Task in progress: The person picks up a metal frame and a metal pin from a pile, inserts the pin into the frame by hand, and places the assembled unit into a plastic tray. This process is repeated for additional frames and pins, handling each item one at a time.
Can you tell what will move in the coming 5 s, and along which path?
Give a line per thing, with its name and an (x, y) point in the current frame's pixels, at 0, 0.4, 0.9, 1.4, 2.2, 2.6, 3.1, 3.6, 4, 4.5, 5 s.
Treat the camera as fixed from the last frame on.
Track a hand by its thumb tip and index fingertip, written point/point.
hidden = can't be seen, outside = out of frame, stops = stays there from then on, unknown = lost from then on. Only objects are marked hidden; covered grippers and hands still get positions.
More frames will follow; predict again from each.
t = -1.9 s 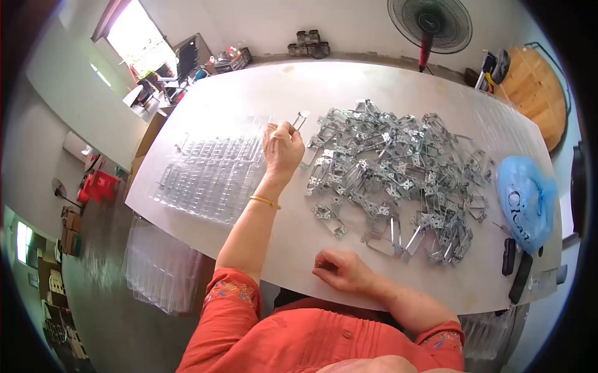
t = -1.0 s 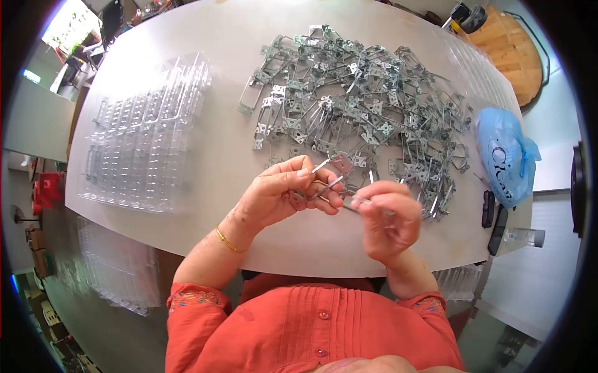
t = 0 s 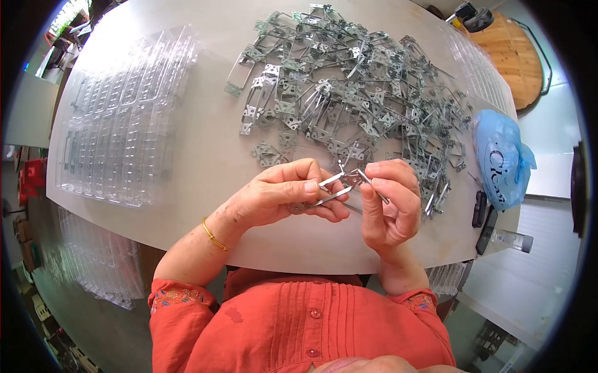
silver metal frame: (326, 189) (324, 189) (325, 191) (323, 200) (314, 217) (304, 181) (308, 182) (320, 190) (323, 205) (319, 192) (318, 194)
thin metal pin: (373, 186) (371, 186) (370, 187) (356, 192) (351, 193) (359, 180) (352, 174) (349, 174) (355, 203) (371, 188) (347, 184)
left hand: (313, 183)/(315, 188) (312, 183)/(314, 189) (313, 186)/(313, 190) (309, 191)/(308, 196) (297, 204)/(298, 214) (285, 174)/(284, 183) (292, 182)/(290, 188) (309, 194)/(301, 202) (310, 196)/(299, 206) (307, 183)/(301, 195) (307, 188)/(300, 201)
right hand: (361, 186)/(379, 185) (359, 186)/(377, 185) (359, 187)/(375, 185) (354, 199)/(364, 184) (354, 184)/(355, 182) (370, 182)/(373, 169) (358, 185)/(355, 179) (358, 181)/(345, 166) (363, 178)/(354, 193) (374, 190)/(381, 179) (344, 192)/(351, 188)

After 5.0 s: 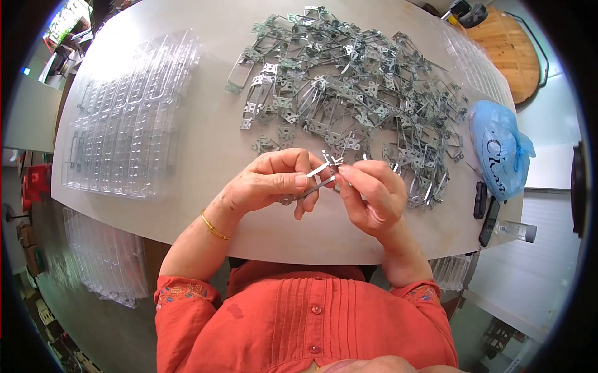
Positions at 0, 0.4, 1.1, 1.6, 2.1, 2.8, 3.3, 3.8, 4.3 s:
silver metal frame: (315, 178) (315, 182) (297, 152) (311, 182) (314, 199) (313, 199) (310, 209) (304, 225) (296, 224)
thin metal pin: (342, 168) (340, 168) (342, 168) (362, 164) (345, 173) (344, 174) (340, 187) (335, 212) (327, 204)
left hand: (303, 172)/(298, 186) (305, 176)/(304, 183) (284, 166)/(317, 129) (300, 164)/(328, 169) (314, 183)/(333, 192) (315, 189)/(330, 196) (315, 197)/(323, 212) (302, 219)/(319, 231) (290, 217)/(313, 234)
right hand: (340, 177)/(345, 170) (339, 184)/(344, 174) (352, 168)/(350, 162) (366, 170)/(368, 162) (348, 181)/(357, 173) (349, 182)/(356, 175) (340, 199)/(345, 181) (335, 204)/(339, 196) (338, 195)/(330, 191)

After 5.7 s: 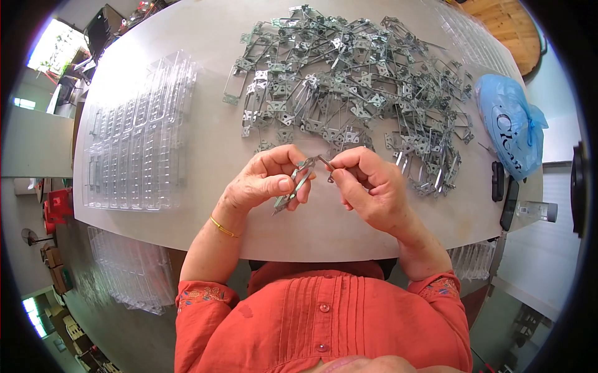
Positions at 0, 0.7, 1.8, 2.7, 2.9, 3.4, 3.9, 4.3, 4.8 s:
silver metal frame: (294, 185) (307, 193) (305, 190) (297, 179) (305, 174) (304, 170) (287, 166) (264, 186) (273, 203)
thin metal pin: (328, 165) (335, 184) (339, 174) (343, 171) (341, 181) (337, 175) (370, 175) (362, 158) (362, 159)
left hand: (288, 183)/(304, 175) (301, 201)/(313, 186) (298, 180)/(322, 186) (292, 169)/(316, 167) (312, 188)/(312, 163) (317, 182)/(314, 153) (298, 166)/(298, 151) (304, 174)/(306, 159) (312, 185)/(318, 178)
right hand: (339, 177)/(335, 170) (340, 173)/(326, 180) (343, 181)/(348, 170) (363, 164)/(365, 155) (352, 165)/(353, 163) (340, 165)/(348, 165) (365, 146)/(374, 147) (373, 136)/(378, 141) (371, 133)/(375, 139)

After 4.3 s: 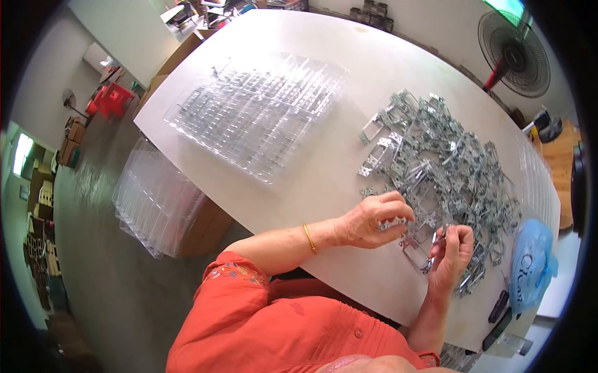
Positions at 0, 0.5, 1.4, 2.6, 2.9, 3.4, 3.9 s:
silver metal frame: (392, 223) (393, 233) (365, 173) (229, 62) (230, 66) (230, 67) (238, 68)
left hand: (401, 229)/(412, 219) (402, 239)/(411, 237) (354, 179)/(358, 172) (218, 67)/(221, 67) (223, 69)/(224, 68) (224, 65)/(225, 62) (373, 106)/(371, 100)
right hand: (454, 227)/(454, 233) (453, 225)/(452, 231) (355, 267)/(357, 262) (271, 267)/(274, 265) (272, 267)/(275, 264) (272, 270)/(277, 264) (277, 279)/(283, 272)

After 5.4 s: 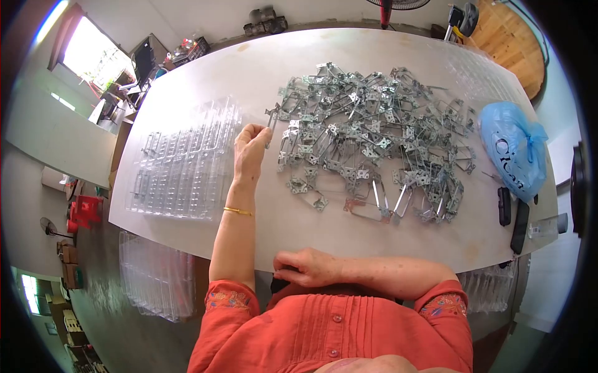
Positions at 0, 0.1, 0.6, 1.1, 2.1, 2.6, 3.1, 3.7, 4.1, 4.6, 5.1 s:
silver metal frame: (271, 123) (282, 136) (328, 178) (333, 188) (331, 197) (327, 203) (323, 219) (318, 186) (322, 188) (330, 196) (334, 212)
thin metal pin: hidden hidden (360, 175) (361, 172) (351, 178) (350, 189) (349, 200) (353, 177) (355, 179) (351, 181) (360, 205)
left hand: (269, 132)/(269, 135) (276, 130)/(277, 132) (314, 170)/(318, 178) (322, 184)/(325, 191) (324, 197)/(323, 203) (319, 202)/(319, 210) (309, 212)/(313, 222) (304, 188)/(306, 194) (315, 193)/(307, 199) (324, 203)/(312, 207) (329, 220)/(321, 220)
right hand: (280, 278)/(282, 270) (281, 278)/(283, 272) (364, 186)/(370, 176) (366, 179)/(376, 172) (355, 187)/(362, 180) (359, 191)/(359, 181) (351, 195)/(348, 189) (359, 186)/(358, 176) (358, 186)/(358, 178) (357, 178)/(350, 176) (356, 186)/(357, 196)

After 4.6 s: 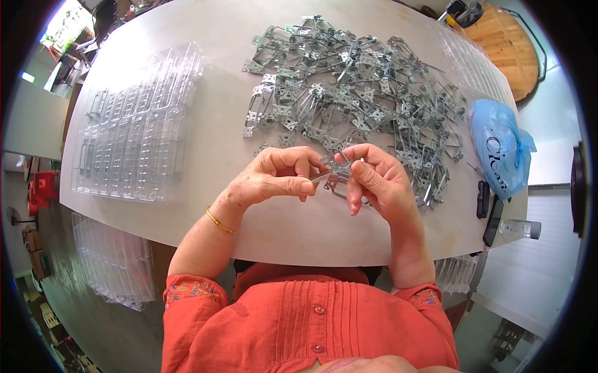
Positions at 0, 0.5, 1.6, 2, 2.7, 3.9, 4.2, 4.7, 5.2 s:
silver metal frame: (320, 178) (325, 199) (320, 176) (320, 178) (299, 149) (322, 165) (322, 171) (320, 169) (320, 184)
thin metal pin: (347, 160) (356, 191) (355, 169) (355, 170) (329, 196) (362, 160) (357, 161) (356, 167) (343, 172)
left hand: (311, 187)/(294, 189) (318, 210)/(306, 207) (310, 174)/(301, 184) (310, 175)/(299, 184) (292, 162)/(295, 131) (307, 146)/(307, 163) (308, 152)/(308, 169) (308, 154)/(309, 167) (312, 170)/(307, 182)
right hand: (358, 159)/(343, 153) (353, 168)/(352, 180) (353, 176)/(364, 170) (355, 178)/(367, 172) (335, 178)/(340, 178) (370, 166)/(380, 159) (361, 170)/(370, 161) (356, 172)/(365, 166) (345, 178)/(356, 176)

